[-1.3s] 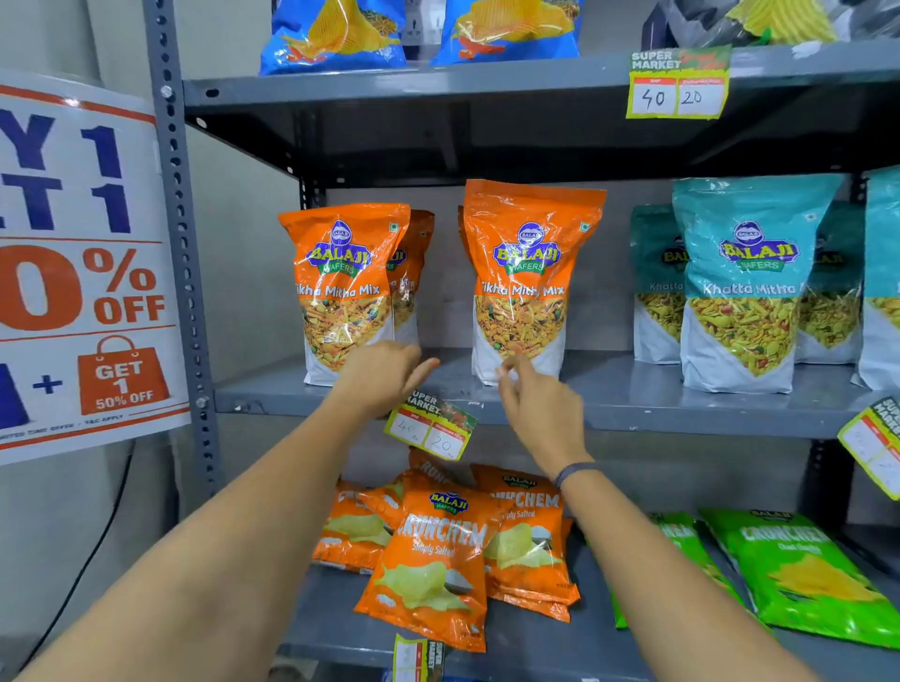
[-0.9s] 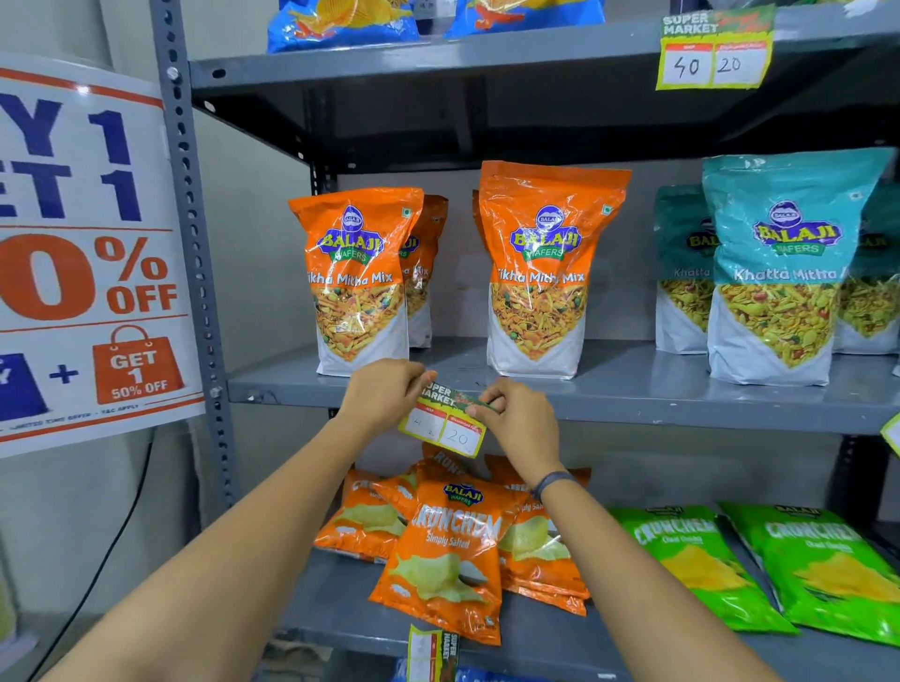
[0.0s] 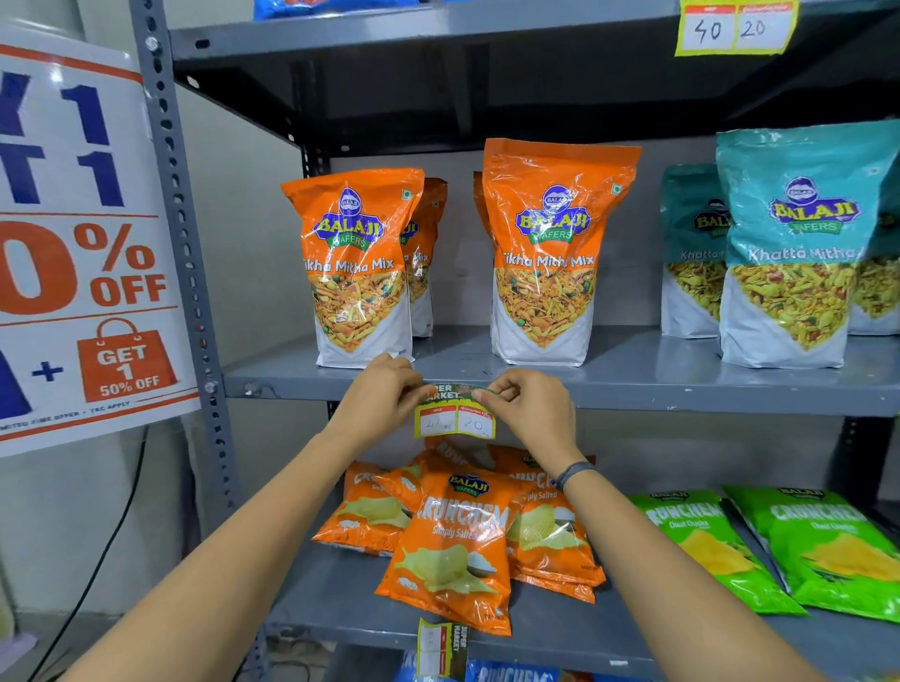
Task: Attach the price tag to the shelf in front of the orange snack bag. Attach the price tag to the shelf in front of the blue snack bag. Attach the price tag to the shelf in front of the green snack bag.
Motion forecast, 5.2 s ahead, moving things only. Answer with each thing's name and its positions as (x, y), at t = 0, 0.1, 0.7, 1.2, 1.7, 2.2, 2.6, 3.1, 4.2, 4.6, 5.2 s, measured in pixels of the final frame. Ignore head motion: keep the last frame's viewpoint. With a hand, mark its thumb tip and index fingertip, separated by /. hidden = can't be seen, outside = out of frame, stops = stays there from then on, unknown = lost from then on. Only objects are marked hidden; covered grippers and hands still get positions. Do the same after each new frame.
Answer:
yellow supermarket price tag: (454, 411) (455, 410) (475, 409) (452, 409) stops
left hand: (432, 385)/(416, 397) (435, 382)/(414, 399) (475, 382)/(444, 370) outside/(882, 366) outside outside outside outside outside outside (852, 673)/(813, 680)
right hand: (472, 388)/(489, 397) (472, 384)/(489, 394) (534, 378)/(546, 392) outside outside outside outside outside outside outside outside

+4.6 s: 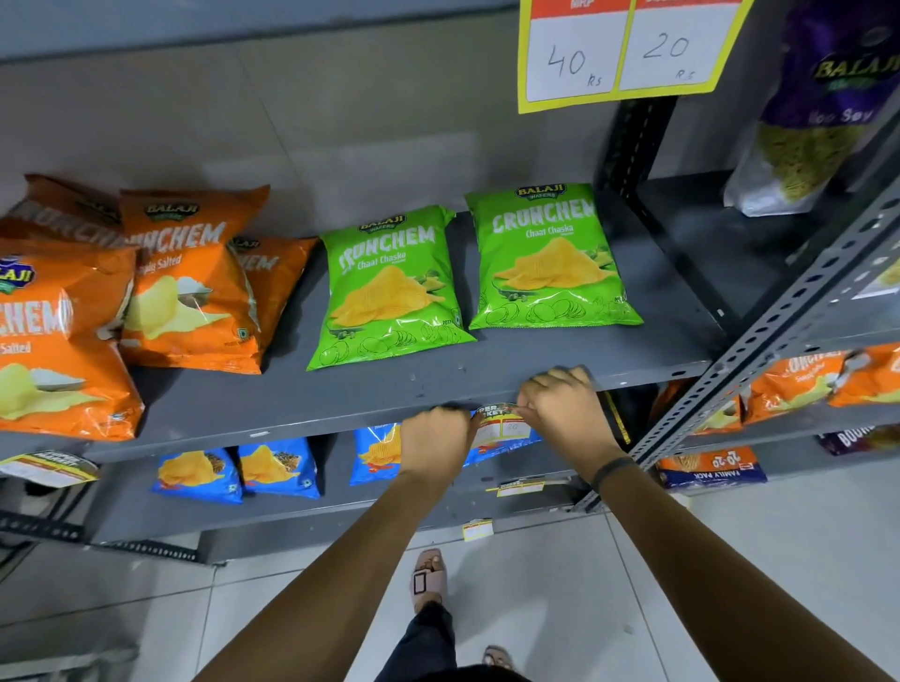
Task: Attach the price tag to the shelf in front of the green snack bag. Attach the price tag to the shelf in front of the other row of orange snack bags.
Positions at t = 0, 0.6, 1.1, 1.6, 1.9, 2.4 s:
yellow supermarket price tag: (501, 426) (506, 409) (476, 418) (499, 411) stops
yellow supermarket price tag: (49, 468) (49, 468) (49, 468) (50, 472) (114, 468) (99, 502)
left hand: (478, 409)/(455, 418) (491, 390)/(460, 400) (410, 410)/(396, 423) (4, 477)/outside (67, 448)/(68, 433) (44, 487)/(28, 483)
right hand: (523, 433)/(536, 419) (520, 395)/(529, 394) (462, 416)/(463, 408) (127, 508)/(126, 509) (99, 484)/(84, 478) (80, 491)/(92, 484)

